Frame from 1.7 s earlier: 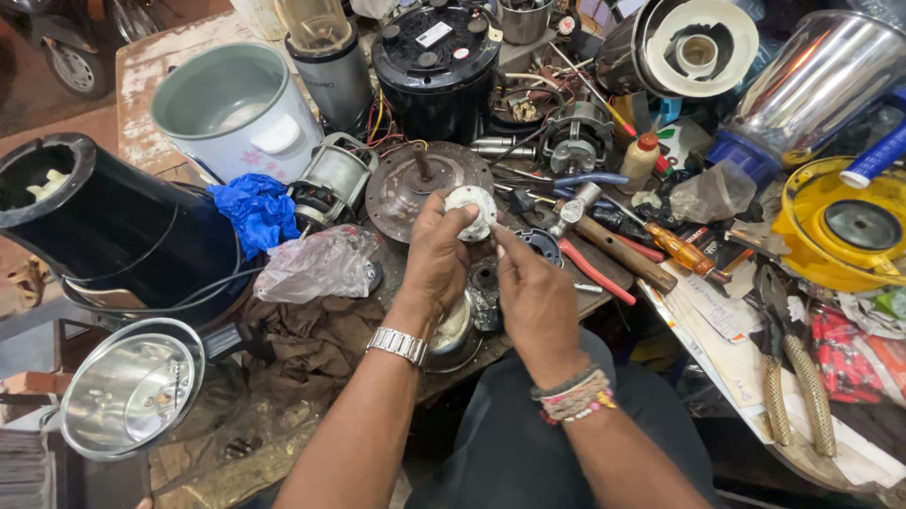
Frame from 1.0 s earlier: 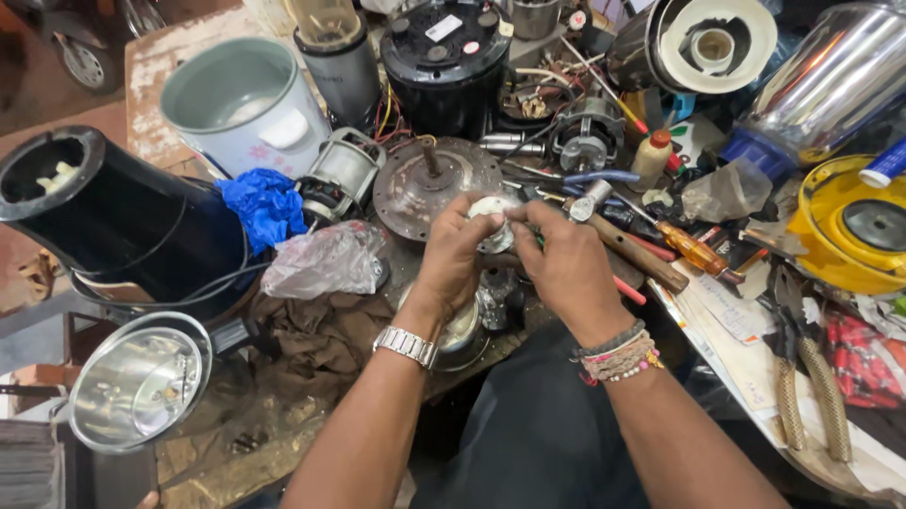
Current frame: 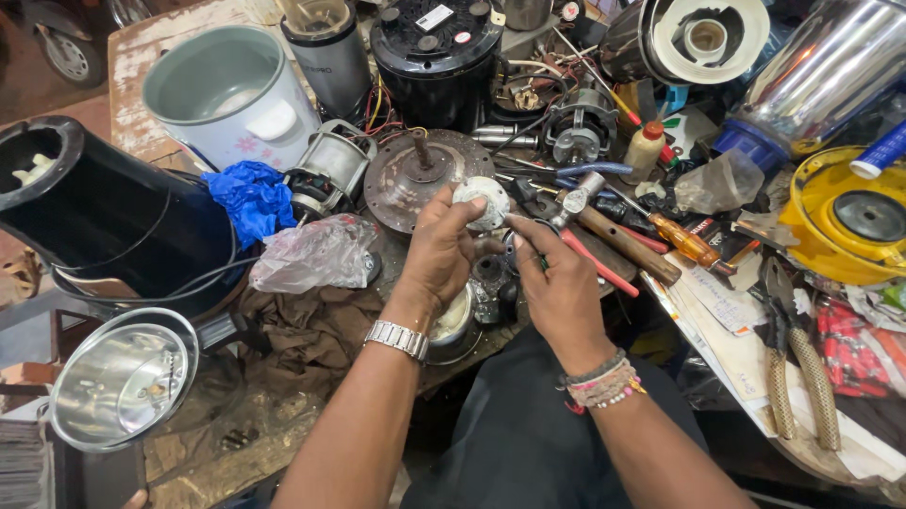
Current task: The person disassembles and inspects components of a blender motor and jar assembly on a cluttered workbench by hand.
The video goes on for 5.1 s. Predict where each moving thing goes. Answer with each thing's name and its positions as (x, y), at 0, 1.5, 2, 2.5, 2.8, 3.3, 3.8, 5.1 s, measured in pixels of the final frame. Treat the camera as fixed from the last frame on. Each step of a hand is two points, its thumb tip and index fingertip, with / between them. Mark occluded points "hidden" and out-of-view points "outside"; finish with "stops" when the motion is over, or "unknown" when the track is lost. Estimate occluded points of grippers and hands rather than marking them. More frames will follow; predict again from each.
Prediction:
white round bearing housing: (481, 204) (492, 216) (493, 213) (505, 207) (495, 217) (466, 201) (470, 207) (478, 206)
small green-handled screwdriver: (541, 260) (559, 238) hidden hidden hidden (533, 242) (520, 252) (541, 240)
left hand: (479, 200)/(483, 187) (496, 212)/(496, 197) (495, 209)/(500, 195) (508, 225)/(498, 168) (505, 235)/(480, 162) (446, 186)/(463, 178) (455, 189)/(467, 176) (472, 209)/(477, 173)
right hand: (517, 242)/(512, 216) (534, 237)/(525, 212) (518, 227)/(516, 209) (570, 196)/(578, 168) (535, 221)/(543, 199) (519, 241)/(524, 223) (501, 250)/(503, 233) (528, 238)/(532, 222)

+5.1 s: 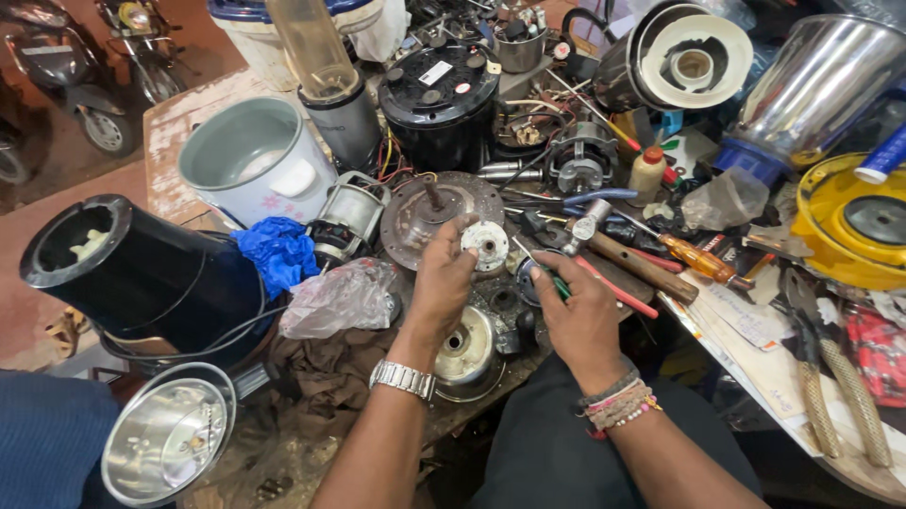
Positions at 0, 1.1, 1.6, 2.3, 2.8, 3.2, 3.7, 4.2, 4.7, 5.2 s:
white round bearing housing: (486, 246) (507, 254) (507, 255) (508, 257) (506, 255) (507, 253) (509, 249) (510, 246) (513, 247) (517, 249)
black round jar base: (529, 281) (529, 281) (529, 281) (529, 281) (529, 281) (529, 281) (532, 279) (567, 209) (509, 245) (512, 242)
small green-handled screwdriver: (548, 274) (544, 290) (549, 283) (535, 288) (334, 458) (632, 203) (641, 222) stops
left hand: (480, 249)/(482, 215) (511, 278)/(500, 250) (505, 273)/(498, 248) (504, 273)/(500, 250) (508, 275)/(494, 253) (493, 274)/(489, 254) (505, 276)/(488, 251) (510, 264)/(492, 247) (472, 233)/(496, 232) (500, 249)/(512, 243)
right hand: (535, 273)/(538, 258) (530, 281)/(535, 267) (529, 283)/(532, 269) (521, 282)/(527, 270) (326, 483)/(304, 478) (642, 223)/(641, 187) (552, 287)/(579, 272) (593, 228)/(612, 222) (543, 251)/(545, 241) (534, 267)/(535, 248)

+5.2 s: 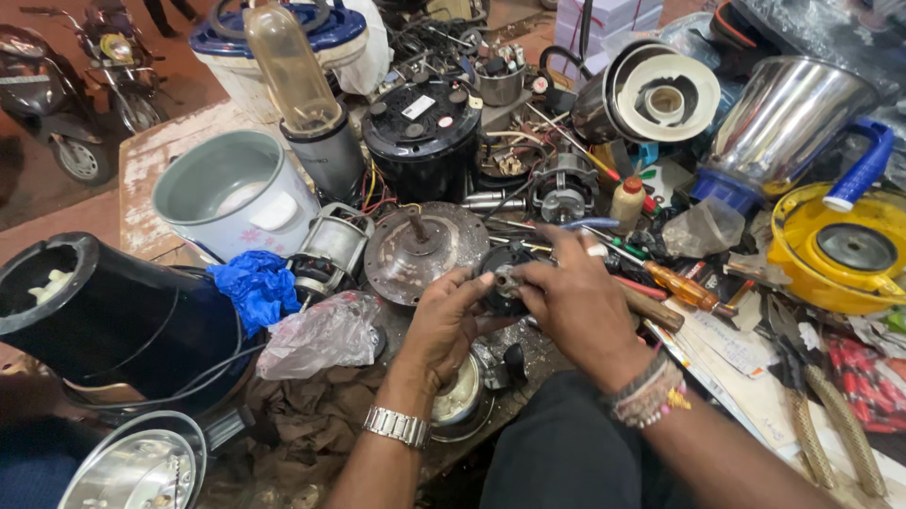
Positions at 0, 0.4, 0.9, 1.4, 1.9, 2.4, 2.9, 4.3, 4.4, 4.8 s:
white round bearing housing: (503, 277) (506, 279) (510, 283) (509, 283) (514, 290) (510, 285) (508, 291) (509, 296) (510, 296) (490, 289)
black round jar base: (507, 279) (513, 272) (517, 275) (506, 281) (510, 291) (511, 283) (508, 293) (507, 299) (506, 297) (487, 294)
left hand: (486, 277)/(498, 271) (483, 273)/(495, 269) (476, 269)/(492, 265) (478, 268)/(489, 264) (479, 275)/(490, 266) (479, 256)/(488, 263) (468, 229)/(493, 262) (486, 235)/(504, 257) (484, 234)/(501, 260) (481, 254)/(487, 249)
right hand: (520, 294)/(521, 276) (517, 293)/(516, 271) (518, 296)/(523, 276) (518, 301)/(521, 279) (536, 289)/(556, 247) (540, 288)/(531, 246) (535, 297)/(530, 256) (536, 305)/(528, 262) (530, 307)/(531, 258) (524, 337)/(482, 315)

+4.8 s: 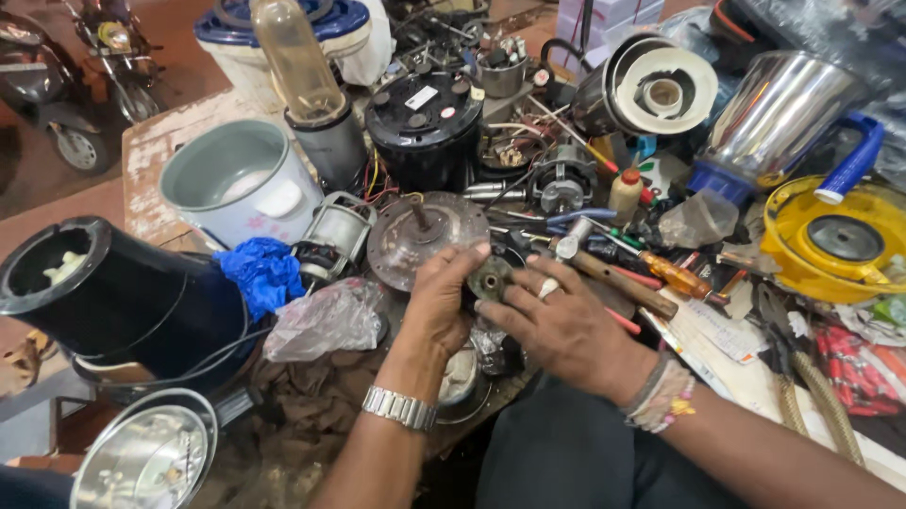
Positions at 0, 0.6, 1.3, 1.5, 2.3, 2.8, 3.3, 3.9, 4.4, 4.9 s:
white round bearing housing: (490, 279) (516, 269) (508, 268) (506, 273) (503, 277) (588, 280) (581, 282) (545, 265) (526, 296) (525, 289)
black round jar base: (490, 279) (513, 263) (506, 261) (502, 269) (502, 272) (592, 278) (586, 280) (549, 263) (523, 289) (523, 285)
left hand: (482, 244)/(487, 239) (496, 265)/(486, 254) (497, 272)/(478, 257) (505, 287)/(476, 264) (509, 286)/(482, 267) (497, 311)/(464, 277) (479, 314)/(470, 275) (480, 307)/(469, 279) (517, 291)/(498, 276) (514, 283)/(492, 274)
right hand: (523, 325)/(483, 304) (523, 269)/(535, 244) (502, 274)/(521, 242) (500, 279)/(512, 258) (504, 285)/(516, 257) (589, 281)/(607, 252) (584, 289)/(608, 252) (554, 275)/(556, 242) (543, 293)/(529, 260) (534, 294)/(527, 258)

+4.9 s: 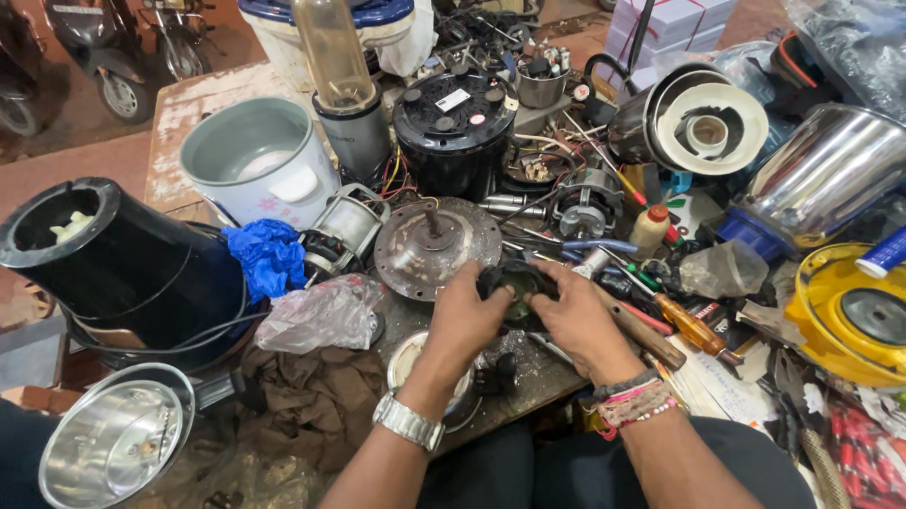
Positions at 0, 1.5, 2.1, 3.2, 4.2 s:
white round bearing housing: (518, 294) (509, 260) (515, 254) (511, 263) (521, 258)
black round jar base: (517, 290) (508, 254) (514, 252) (511, 262) (521, 254)
left hand: (507, 287)/(487, 275) (508, 261)/(487, 236) (515, 256)/(499, 241) (511, 260)/(515, 249) (511, 265)/(498, 232)
right hand: (527, 301)/(526, 263) (519, 275)/(516, 243) (532, 263)/(525, 248) (532, 265)/(520, 251) (524, 269)/(532, 252)

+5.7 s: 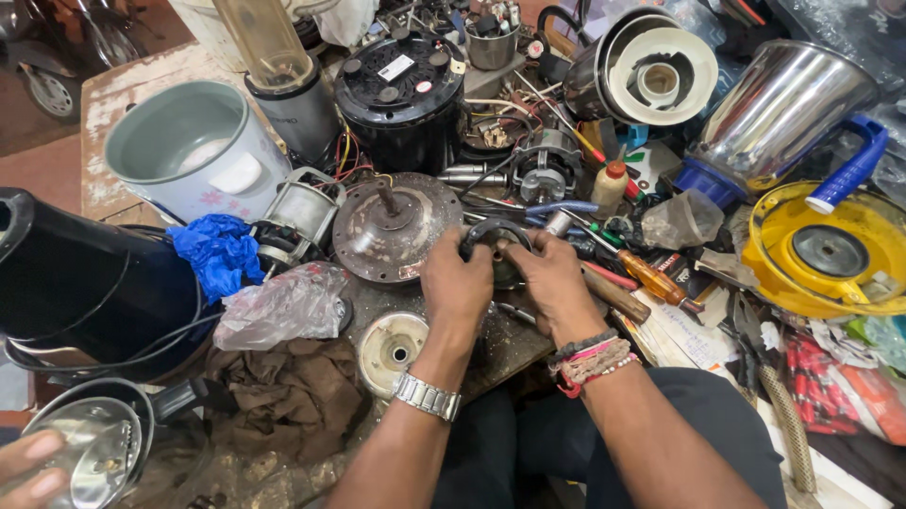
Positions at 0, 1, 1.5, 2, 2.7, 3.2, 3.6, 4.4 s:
white round bearing housing: (498, 254) (485, 250) (478, 248) (489, 242) (468, 222) (470, 243) (465, 250) (467, 256)
black round jar base: (497, 245) (517, 238) (476, 245) (488, 241) (468, 223) (474, 243) (468, 250) (467, 257)
left hand: (480, 244)/(470, 232) (503, 252)/(490, 234) (460, 241)/(453, 226) (495, 297)/(471, 228) (424, 205)/(470, 206) (430, 233)/(477, 228) (433, 230)/(476, 224) (429, 232)/(468, 232)
right hand: (501, 244)/(500, 237) (509, 242)/(512, 223) (490, 257)/(489, 226) (507, 253)/(504, 221) (469, 264)/(502, 188) (473, 260)/(482, 230) (472, 263)/(476, 239) (516, 229)/(519, 216)

